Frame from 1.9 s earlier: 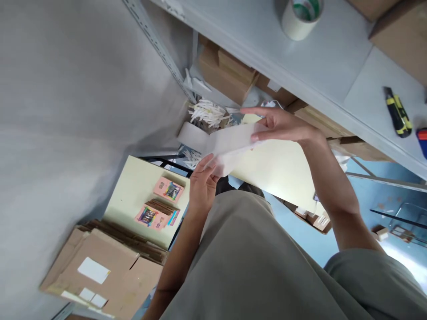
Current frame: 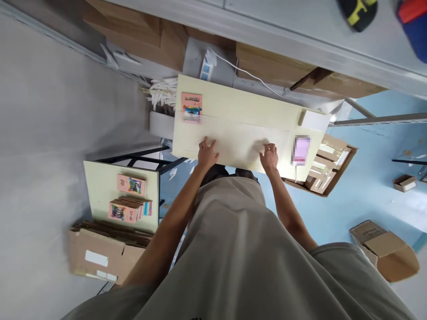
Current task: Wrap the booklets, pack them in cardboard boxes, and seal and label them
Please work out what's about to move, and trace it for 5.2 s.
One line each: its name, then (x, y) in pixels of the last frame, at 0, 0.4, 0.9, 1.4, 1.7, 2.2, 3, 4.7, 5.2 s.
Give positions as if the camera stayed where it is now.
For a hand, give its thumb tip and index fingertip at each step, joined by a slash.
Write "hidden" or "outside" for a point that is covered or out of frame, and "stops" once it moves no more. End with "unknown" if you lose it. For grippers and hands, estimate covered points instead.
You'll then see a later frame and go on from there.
white foam wrap sheet: (239, 140) (229, 140) (227, 141) (236, 141) (231, 135) (235, 139) (260, 135) (240, 139) (239, 138)
pink booklet: (191, 107) (191, 107) (194, 108) (198, 92) (252, 142) (260, 143) (259, 136) (242, 139) (241, 138)
left hand: (220, 154)/(216, 141) (202, 141)/(206, 140) (191, 111)/(185, 105) (195, 101)/(190, 104) (246, 136)/(242, 139) (252, 142)/(252, 141) (253, 139)/(250, 145) (244, 152)/(247, 157) (234, 152)/(236, 153)
right hand: (262, 152)/(262, 145) (206, 132)/(207, 137) (200, 124)/(200, 133) (209, 128)/(209, 131) (264, 139)/(257, 145) (276, 152)/(274, 151) (254, 153)/(250, 152) (242, 129)/(247, 127) (247, 134)/(244, 124)

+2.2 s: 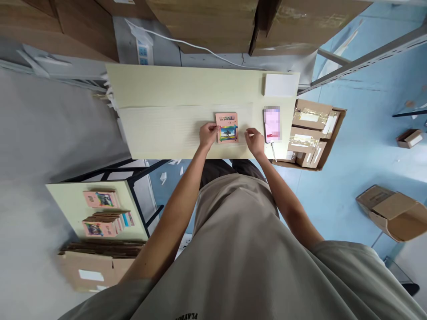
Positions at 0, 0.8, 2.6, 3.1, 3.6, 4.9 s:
white foam wrap sheet: (193, 128) (224, 117) (202, 126) stops
pink booklet: (227, 127) (223, 119) (205, 127) (203, 125) (203, 129) (204, 129)
left hand: (218, 127)/(218, 126) (218, 124)/(217, 131) (210, 140)/(216, 145) (200, 143)/(203, 144) (191, 142)/(194, 128) (173, 119)/(170, 103)
right hand: (246, 133)/(245, 132) (221, 140)/(218, 139) (201, 114)/(207, 111) (208, 119)/(202, 108) (214, 142)/(210, 135) outside

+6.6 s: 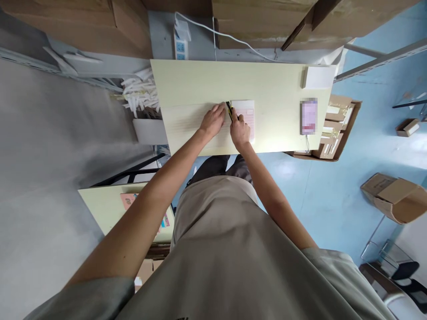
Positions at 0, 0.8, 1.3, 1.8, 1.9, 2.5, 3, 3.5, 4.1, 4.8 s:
white foam wrap sheet: (243, 119) (243, 121) (244, 123) (244, 123) (244, 123) (244, 123) (245, 121) (257, 123) (299, 108) (313, 107)
pink booklet: (245, 120) (245, 120) (245, 120) (245, 120) (245, 120) (245, 120) (244, 123) (255, 124) (295, 109) (305, 110)
yellow and black utility knife: (231, 112) (233, 130) (235, 152) (264, 138) (281, 115) outside outside stops
left hand: (226, 118)/(229, 109) (228, 121)/(228, 108) (230, 117)/(229, 108) (231, 133)/(228, 117) (235, 127)/(234, 106) (282, 26)/outside (240, 134)/(236, 126) unknown
right hand: (236, 123)/(233, 109) (239, 141)/(235, 126) (241, 162)/(236, 152) (267, 149)/(266, 130) (281, 130)/(286, 103) outside (259, 118)/(257, 112) (257, 125)/(257, 123) (307, 107)/(288, 100) (330, 95)/(310, 112)

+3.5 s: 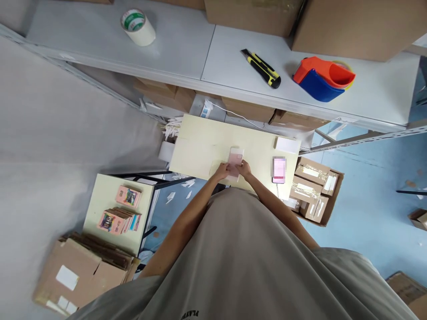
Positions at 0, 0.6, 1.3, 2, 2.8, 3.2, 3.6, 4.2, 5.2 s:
white foam wrap sheet: (234, 164) (239, 156) (237, 155) (234, 157) (232, 156) (214, 153) (196, 146) (191, 133) (193, 135)
pink booklet: (234, 164) (240, 157) (236, 157) (234, 158) (233, 159) (215, 155) (196, 147) (190, 133) (192, 136)
right hand: (236, 166)/(236, 164) (245, 157)/(245, 152) (248, 152)/(250, 161) (240, 155)/(241, 163) (244, 165)/(245, 158) (224, 157)/(225, 155) (202, 151)/(203, 149) (190, 142)/(196, 141) (126, 233)/(146, 228)

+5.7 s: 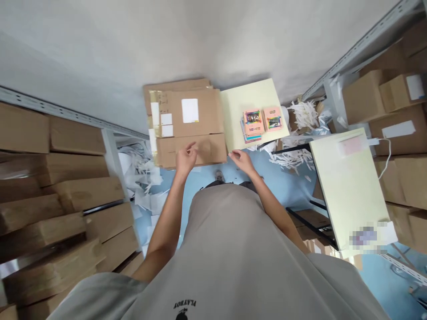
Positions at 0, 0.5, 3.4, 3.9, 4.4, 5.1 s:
brown cardboard box: (190, 127) (199, 128) (399, 194) (386, 198) (388, 197) (412, 203)
left hand: (199, 148)/(197, 144) (177, 159)/(173, 155) (413, 163)/(394, 164) (401, 179)/(382, 171) (398, 188)/(394, 176) (403, 188)/(423, 170)

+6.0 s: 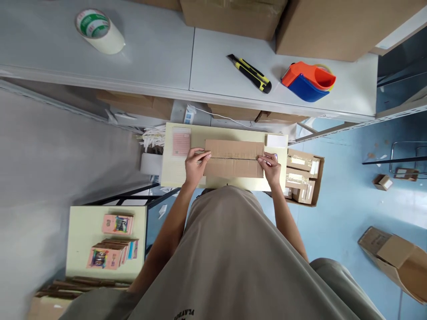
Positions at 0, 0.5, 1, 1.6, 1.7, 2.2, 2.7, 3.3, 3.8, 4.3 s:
brown cardboard box: (234, 158) (237, 159) (226, 155) (226, 155) (226, 155) (226, 155) (226, 155) (219, 160) (224, 158) (227, 157)
orange and blue tape dispenser: (308, 82) (308, 82) (307, 79) (264, 144) (257, 149) (220, 172) (211, 178) (220, 166) (220, 161) (214, 163)
left hand: (210, 154)/(210, 153) (217, 142)/(213, 144) (301, 111)/(298, 104) (256, 162)/(251, 159) (251, 169)/(247, 165) (200, 162)/(210, 158) (195, 169)/(201, 171) (202, 153)/(200, 160) (212, 154)/(209, 161) (211, 156)/(208, 150)
right hand: (258, 158)/(257, 157) (268, 152)/(264, 151) (297, 79)/(303, 81) (256, 159)/(255, 149) (250, 161)/(250, 153) (218, 187)/(230, 172) (200, 188)/(222, 180) (206, 172)/(236, 175) (205, 164)/(231, 157) (198, 167)/(226, 161)

